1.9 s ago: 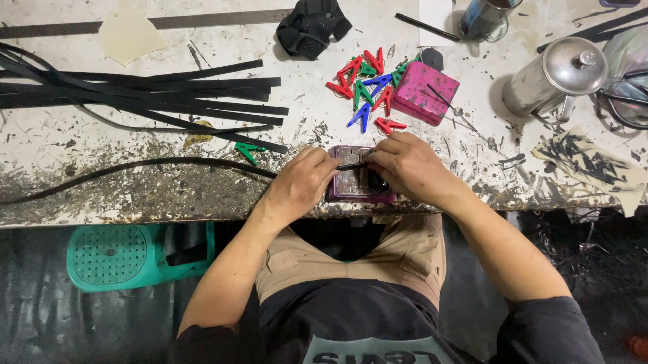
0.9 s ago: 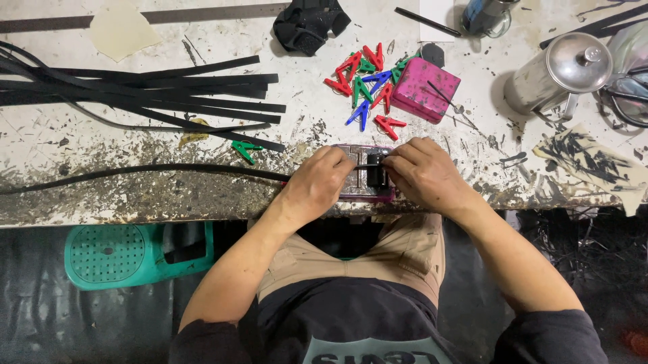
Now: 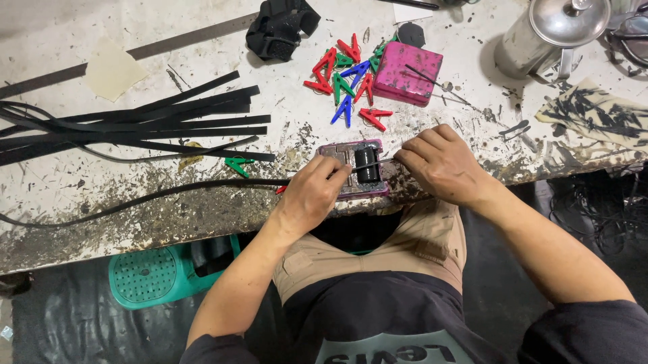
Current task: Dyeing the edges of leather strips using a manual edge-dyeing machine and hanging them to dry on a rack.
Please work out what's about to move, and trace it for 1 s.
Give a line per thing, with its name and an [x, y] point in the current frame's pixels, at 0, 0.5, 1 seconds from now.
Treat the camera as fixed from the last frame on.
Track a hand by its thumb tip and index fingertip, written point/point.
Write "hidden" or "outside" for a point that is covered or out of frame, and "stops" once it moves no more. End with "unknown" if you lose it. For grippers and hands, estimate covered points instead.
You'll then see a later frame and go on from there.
long black leather strip: [182, 188] [191, 187] [211, 184]
left hand: [339, 179]/[347, 172] [344, 178]/[353, 170] [345, 174]/[359, 163]
right hand: [409, 157]/[403, 156] [420, 155]/[418, 151] [476, 137]/[468, 139]

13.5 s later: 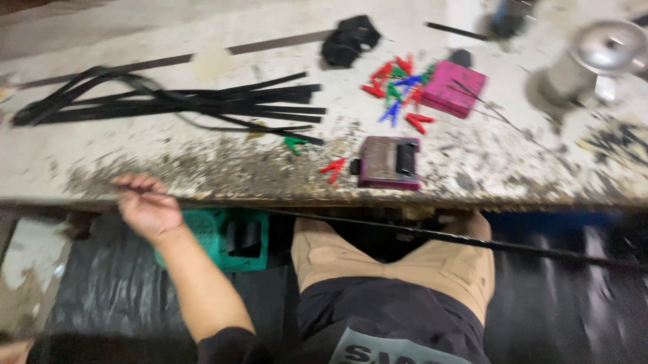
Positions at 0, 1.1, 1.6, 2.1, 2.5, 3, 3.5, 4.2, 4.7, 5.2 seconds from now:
long black leather strip: [385, 227] [177, 242] outside outside outside outside outside outside outside outside
left hand: [132, 187]/[116, 180] outside unknown

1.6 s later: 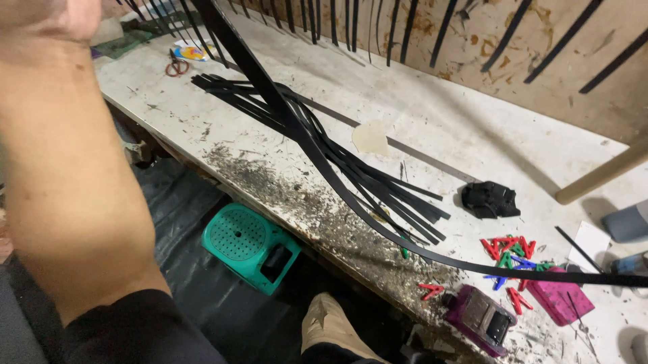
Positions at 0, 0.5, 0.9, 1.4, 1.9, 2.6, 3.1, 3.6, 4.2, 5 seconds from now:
long black leather strip: [275, 264] [136, 176] [162, 212] [195, 249] [124, 289] outside [162, 318] [274, 331] [312, 288] [339, 363]
thin dye applicator stick: [578, 316] [578, 316] [578, 316] [578, 316] [578, 316] [578, 316] [578, 316] [578, 316] [578, 316] [425, 264]

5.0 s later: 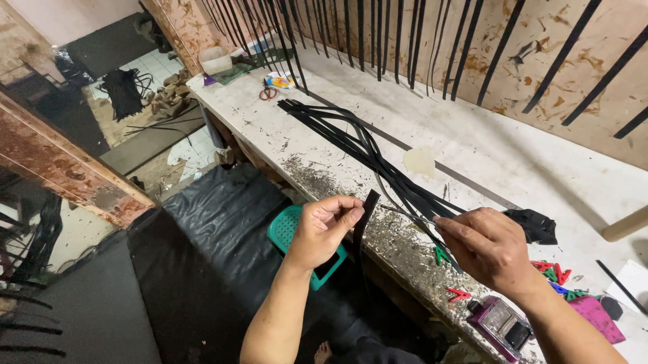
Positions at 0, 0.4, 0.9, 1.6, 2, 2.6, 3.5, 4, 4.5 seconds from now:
long black leather strip: [358, 253] [354, 258] [356, 255] [358, 246] [352, 244] [346, 247] [345, 247] stops
thin dye applicator stick: [410, 214] [405, 219] [400, 213] [388, 220] [398, 198] [378, 216] [389, 196] [376, 211] [389, 195]
left hand: [361, 212]/[365, 205] [358, 213]/[362, 206] [356, 212]/[359, 203] [358, 204]/[362, 199] [354, 202]/[358, 198] [348, 204]/[351, 200] [345, 206]/[348, 201] stops
right hand: [439, 231]/[437, 221] [432, 231]/[429, 221] [427, 225]/[424, 217] [425, 226]/[418, 227] [430, 208]/[423, 209] [416, 221]/[408, 222] [417, 207]/[408, 203] [407, 218]/[400, 216] [407, 213]/[403, 210]

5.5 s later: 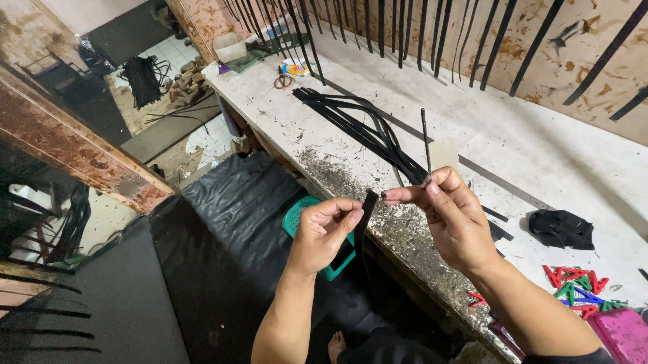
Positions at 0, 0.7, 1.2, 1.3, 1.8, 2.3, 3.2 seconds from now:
long black leather strip: [360, 253] [371, 259] [361, 267] [357, 269] [363, 263] [361, 261] [367, 240]
thin dye applicator stick: [427, 154] [501, 246] [614, 338] [623, 346] hidden hidden hidden
left hand: [361, 212]/[365, 207] [347, 227]/[347, 220] [328, 227]/[330, 218] [318, 218]/[322, 216] [332, 208]/[330, 219] [331, 215]/[329, 218] [360, 216]/[362, 209]
right hand: [434, 185]/[427, 186] [501, 263]/[502, 260] [610, 352]/[613, 355] [615, 361]/[619, 363] [590, 334]/[595, 342] [582, 330]/[589, 340] [440, 299]/[438, 294]

